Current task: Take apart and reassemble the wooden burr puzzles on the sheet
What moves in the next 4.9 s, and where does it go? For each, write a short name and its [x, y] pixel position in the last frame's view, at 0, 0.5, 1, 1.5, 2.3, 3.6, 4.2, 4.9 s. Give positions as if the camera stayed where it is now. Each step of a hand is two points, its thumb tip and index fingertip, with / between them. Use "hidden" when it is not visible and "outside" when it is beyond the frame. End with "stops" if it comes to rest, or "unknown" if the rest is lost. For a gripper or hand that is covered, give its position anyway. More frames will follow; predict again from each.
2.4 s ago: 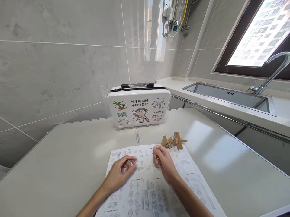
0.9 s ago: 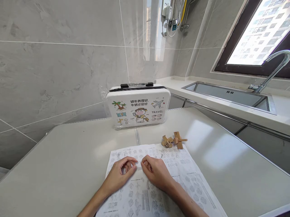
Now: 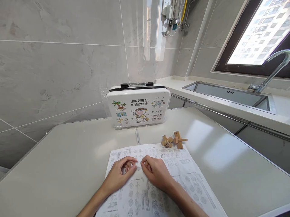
flat wooden piece with notched slot: [179, 140] [179, 140] [179, 140] [179, 140] [179, 140] [179, 139] [164, 142] [146, 155]
right hand: [143, 164]/[143, 168] [143, 164]/[143, 168] [143, 164]/[143, 167] [143, 163]/[143, 166] [162, 142]/[163, 150] [175, 137]/[169, 141] [155, 145]/[152, 153] [140, 165]/[141, 177]

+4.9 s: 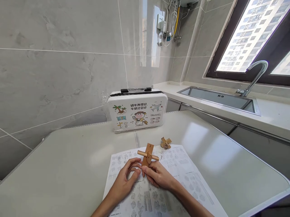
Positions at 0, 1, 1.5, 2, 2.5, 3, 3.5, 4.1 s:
flat wooden piece with side notch: [149, 156] [138, 160] [138, 163] [139, 165] [139, 169] [122, 158] [120, 156] [122, 153]
flat wooden piece with notched slot: [147, 156] [134, 166] [133, 168] [132, 169] [138, 158] [140, 154] [139, 155] [139, 156]
flat wooden piece with closed slot: [153, 157] [140, 172] [141, 172] [141, 173] [142, 156] [143, 155] [143, 157] [142, 158]
left hand: [140, 168]/[142, 160] [144, 179]/[136, 155] [144, 179]/[136, 155] [146, 183]/[138, 156] [141, 172]/[142, 170] [123, 154]/[123, 151] [121, 154]/[120, 155] [123, 154]/[121, 152]
right hand: [142, 166]/[143, 179] [145, 160]/[148, 171] [145, 161]/[143, 162] [144, 163]/[145, 165] [148, 157]/[147, 159] [150, 154]/[149, 156] stops

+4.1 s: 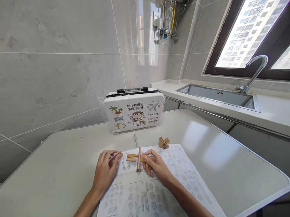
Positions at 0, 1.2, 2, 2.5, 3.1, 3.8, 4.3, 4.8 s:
flat wooden piece with side notch: [119, 154] [113, 161] stops
flat wooden piece with notched slot: [135, 158] [134, 169] [137, 169] [135, 166] [136, 165] [137, 167] stops
flat wooden piece with closed slot: [139, 159] [136, 171] [145, 169] [141, 168] [143, 165] [144, 168] [146, 167] [146, 167]
left hand: [119, 156]/[118, 153] [131, 165]/[134, 163] [132, 166]/[136, 167] [129, 162]/[133, 164] [130, 163]/[134, 166] [131, 165]/[136, 170] [131, 165]/[135, 172] [132, 166]/[135, 173]
right hand: [145, 156]/[144, 157] [142, 165]/[137, 164] [144, 161]/[142, 162] [142, 166]/[138, 161] [143, 164]/[140, 160] [143, 165]/[140, 162] [145, 163]/[141, 162] [146, 162]/[142, 163]

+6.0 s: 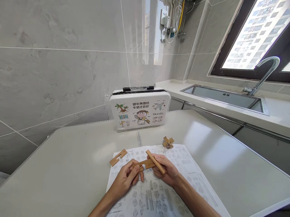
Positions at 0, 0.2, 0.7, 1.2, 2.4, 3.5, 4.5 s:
flat wooden piece with notched slot: [145, 165] [145, 165] [145, 166] [144, 168] [137, 159] [138, 162] [128, 158]
flat wooden piece with closed slot: [155, 162] [155, 162] [156, 163] [161, 167] [150, 164] [147, 168] [134, 162]
left hand: [139, 166]/[140, 174] [140, 166]/[141, 174] [139, 166]/[140, 173] [138, 166]/[139, 173] [134, 161]/[134, 165] [137, 164]/[132, 171] [135, 166]/[136, 156]
right hand: [154, 157]/[149, 161] [154, 157]/[148, 159] [154, 158]/[147, 163] [158, 161]/[150, 165] [151, 163]/[147, 154] [148, 163]/[145, 158] [148, 168]/[141, 162]

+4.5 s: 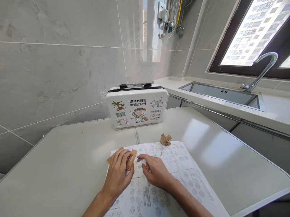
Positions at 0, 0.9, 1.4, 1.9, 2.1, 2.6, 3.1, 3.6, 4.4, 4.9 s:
flat wooden piece with notched slot: [126, 156] [120, 160] stops
left hand: [132, 164]/[133, 154] [140, 176]/[145, 178] stops
right hand: [145, 166]/[138, 160] [146, 163]/[140, 163] [146, 162]/[141, 164] [146, 163]/[141, 164] [146, 163]/[141, 164] [146, 163]/[141, 164] [146, 161]/[142, 162] [157, 144]/[161, 137] [162, 143]/[166, 138] [159, 146]/[160, 142]

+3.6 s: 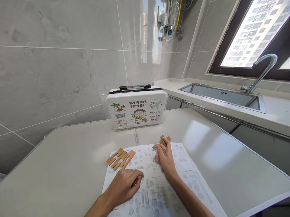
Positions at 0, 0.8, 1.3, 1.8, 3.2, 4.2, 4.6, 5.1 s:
chunky wooden burr puzzle: [165, 140] [165, 142] [161, 140] [143, 155] [136, 168] [137, 169] [137, 171] [135, 167]
left hand: [139, 178]/[143, 180] [138, 179]/[142, 182] [138, 179]/[143, 181] [139, 172]/[136, 157] [143, 181]/[136, 160] [138, 171]/[142, 159] [139, 173]/[143, 162] [133, 167]/[139, 166]
right hand: [156, 145]/[161, 138] [161, 144]/[165, 139] [158, 147]/[159, 144] [150, 161]/[151, 162] [138, 171]/[139, 167] [138, 187]/[134, 158] [139, 185]/[132, 161] [144, 173]/[142, 153]

